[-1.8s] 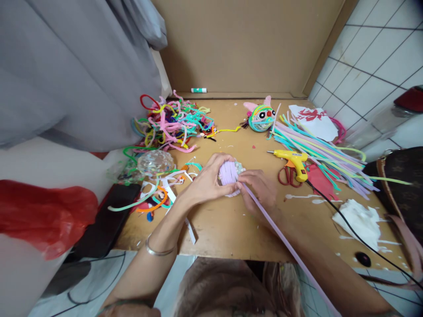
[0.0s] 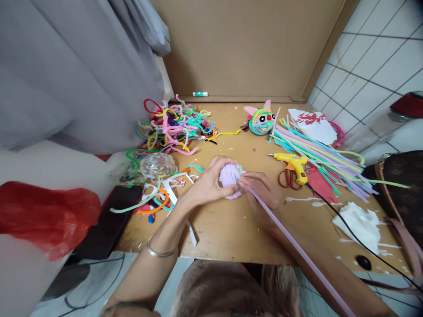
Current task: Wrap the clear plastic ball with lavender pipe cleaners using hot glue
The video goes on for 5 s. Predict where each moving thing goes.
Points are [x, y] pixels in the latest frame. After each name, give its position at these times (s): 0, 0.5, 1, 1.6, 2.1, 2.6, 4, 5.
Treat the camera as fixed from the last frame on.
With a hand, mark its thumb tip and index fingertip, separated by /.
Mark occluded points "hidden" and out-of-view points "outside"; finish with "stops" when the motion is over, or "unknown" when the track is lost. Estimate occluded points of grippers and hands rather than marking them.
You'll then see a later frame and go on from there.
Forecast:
long lavender pipe cleaner: [295, 245] [273, 245] [274, 245] [240, 250] [237, 231] [262, 245] [212, 245] [168, 242]
yellow hot glue gun: [293, 164] [293, 164] [293, 164] [293, 164] [293, 164] [288, 159] [270, 155] [261, 157]
left hand: [235, 187]/[235, 165] [234, 185]/[234, 164] [233, 186]/[234, 165] [230, 185]/[233, 163] [231, 186]/[234, 164] [227, 176]/[227, 158] [230, 178]/[229, 163] [227, 177]/[227, 162]
right hand: [243, 185]/[237, 181] [241, 187]/[234, 181] [240, 188]/[234, 182] [233, 195]/[238, 199] [235, 189]/[235, 195] [280, 159]/[283, 155] [269, 165]/[276, 157] [261, 167]/[265, 157]

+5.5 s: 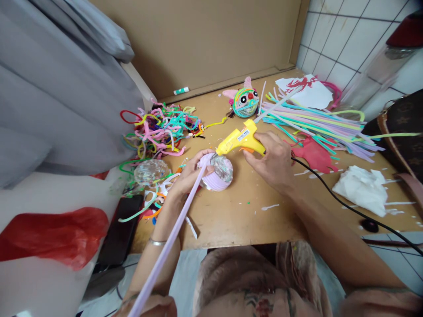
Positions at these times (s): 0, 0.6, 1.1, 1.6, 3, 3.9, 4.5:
long lavender pipe cleaner: [170, 240] [177, 237] [180, 238] [188, 239] [265, 223] [271, 219] [266, 216]
yellow hot glue gun: [241, 141] [241, 141] [241, 140] [246, 138] [269, 142] stops
left hand: [213, 169]/[213, 154] [214, 169]/[214, 154] [213, 169]/[213, 154] [214, 169]/[214, 154] [220, 174]/[220, 155] [217, 167]/[219, 154] [213, 166]/[218, 153]
right hand: [246, 150]/[248, 139] [246, 150]/[248, 139] [247, 149]/[249, 139] [247, 148]/[252, 150] [232, 175]/[215, 171] [225, 174]/[212, 169] [229, 176]/[214, 171]

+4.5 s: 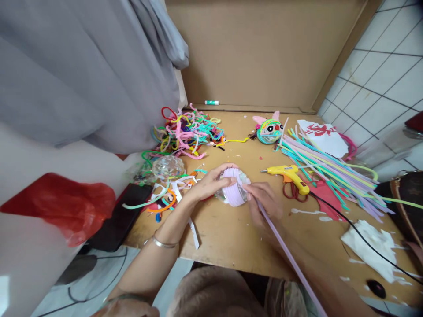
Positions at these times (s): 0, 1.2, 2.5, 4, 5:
long lavender pipe cleaner: [284, 247] [287, 255] [291, 257] [295, 258] [296, 258]
left hand: [236, 182]/[239, 170] [239, 184]/[238, 171] [239, 186]/[238, 170] [242, 186]/[240, 177] [246, 208]/[243, 175]

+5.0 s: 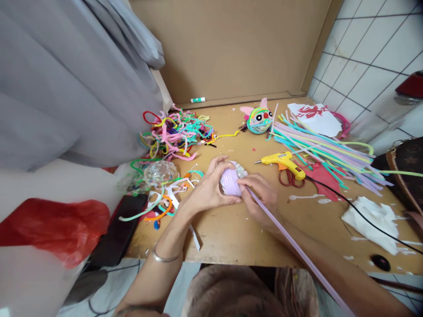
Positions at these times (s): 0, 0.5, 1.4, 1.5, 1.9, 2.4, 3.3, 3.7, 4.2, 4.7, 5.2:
clear plastic ball partly wrapped in lavender: [233, 180] [233, 179] [233, 178] [234, 178] [233, 178] [233, 178] [233, 179] [234, 183] [235, 185] stops
long lavender pipe cleaner: [295, 247] [297, 245] [289, 242] [287, 240] [288, 239] [287, 242] [305, 249] [281, 253] [229, 249] [226, 249] [236, 251]
left hand: [242, 203]/[235, 170] [239, 195]/[236, 170] [240, 194]/[236, 171] [240, 194]/[236, 172] [240, 194]/[236, 171] [240, 194]/[236, 172] [238, 194]/[236, 172] [240, 198]/[239, 173] [240, 201]/[236, 172] [240, 204]/[239, 177] [242, 206]/[240, 176]
right hand: [243, 186]/[236, 184] [244, 186]/[236, 184] [245, 187]/[235, 186] [246, 186]/[236, 186] [245, 187]/[236, 186] [245, 187]/[236, 186] [243, 187]/[235, 185] [244, 188]/[237, 183] [251, 175]/[242, 167] [249, 174]/[236, 169] [251, 177]/[238, 173]

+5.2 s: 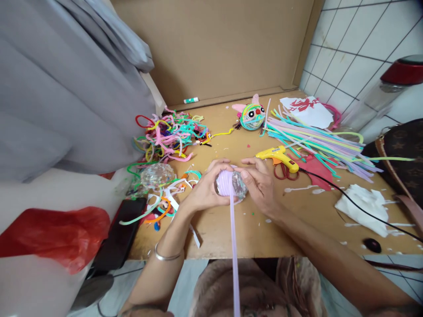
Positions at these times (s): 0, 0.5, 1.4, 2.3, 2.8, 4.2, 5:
long lavender pipe cleaner: [234, 245] [238, 243] [236, 244] [234, 245] [216, 243] [200, 251] [204, 251]
yellow hot glue gun: [277, 156] [277, 156] [277, 156] [277, 156] [271, 155] [255, 152] [253, 154]
left hand: [238, 202]/[234, 173] [237, 201]/[234, 173] [238, 201]/[234, 173] [239, 202]/[235, 174] [233, 196]/[228, 169] [229, 192]/[223, 166] [230, 193]/[224, 166]
right hand: [244, 173]/[232, 170] [245, 173]/[234, 165] [244, 173]/[235, 173] [246, 172]/[237, 170] [272, 151]/[272, 155] [258, 160]/[265, 156] [256, 161]/[262, 158]

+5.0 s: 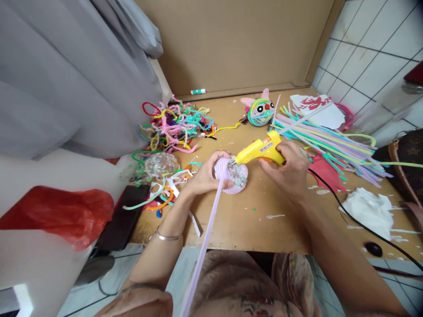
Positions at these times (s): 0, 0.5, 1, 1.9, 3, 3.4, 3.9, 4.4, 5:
yellow hot glue gun: [260, 149] [261, 149] [260, 150] [261, 149] [261, 150] [260, 149] [262, 148] [273, 149] [277, 152]
right hand: [262, 157]/[269, 154] [263, 157]/[270, 153] [262, 158]/[268, 155] [263, 157]/[271, 156] [264, 157]/[270, 157] [264, 157]/[271, 157] [265, 157]/[272, 155] [271, 153]/[281, 149] [221, 188]/[216, 188]

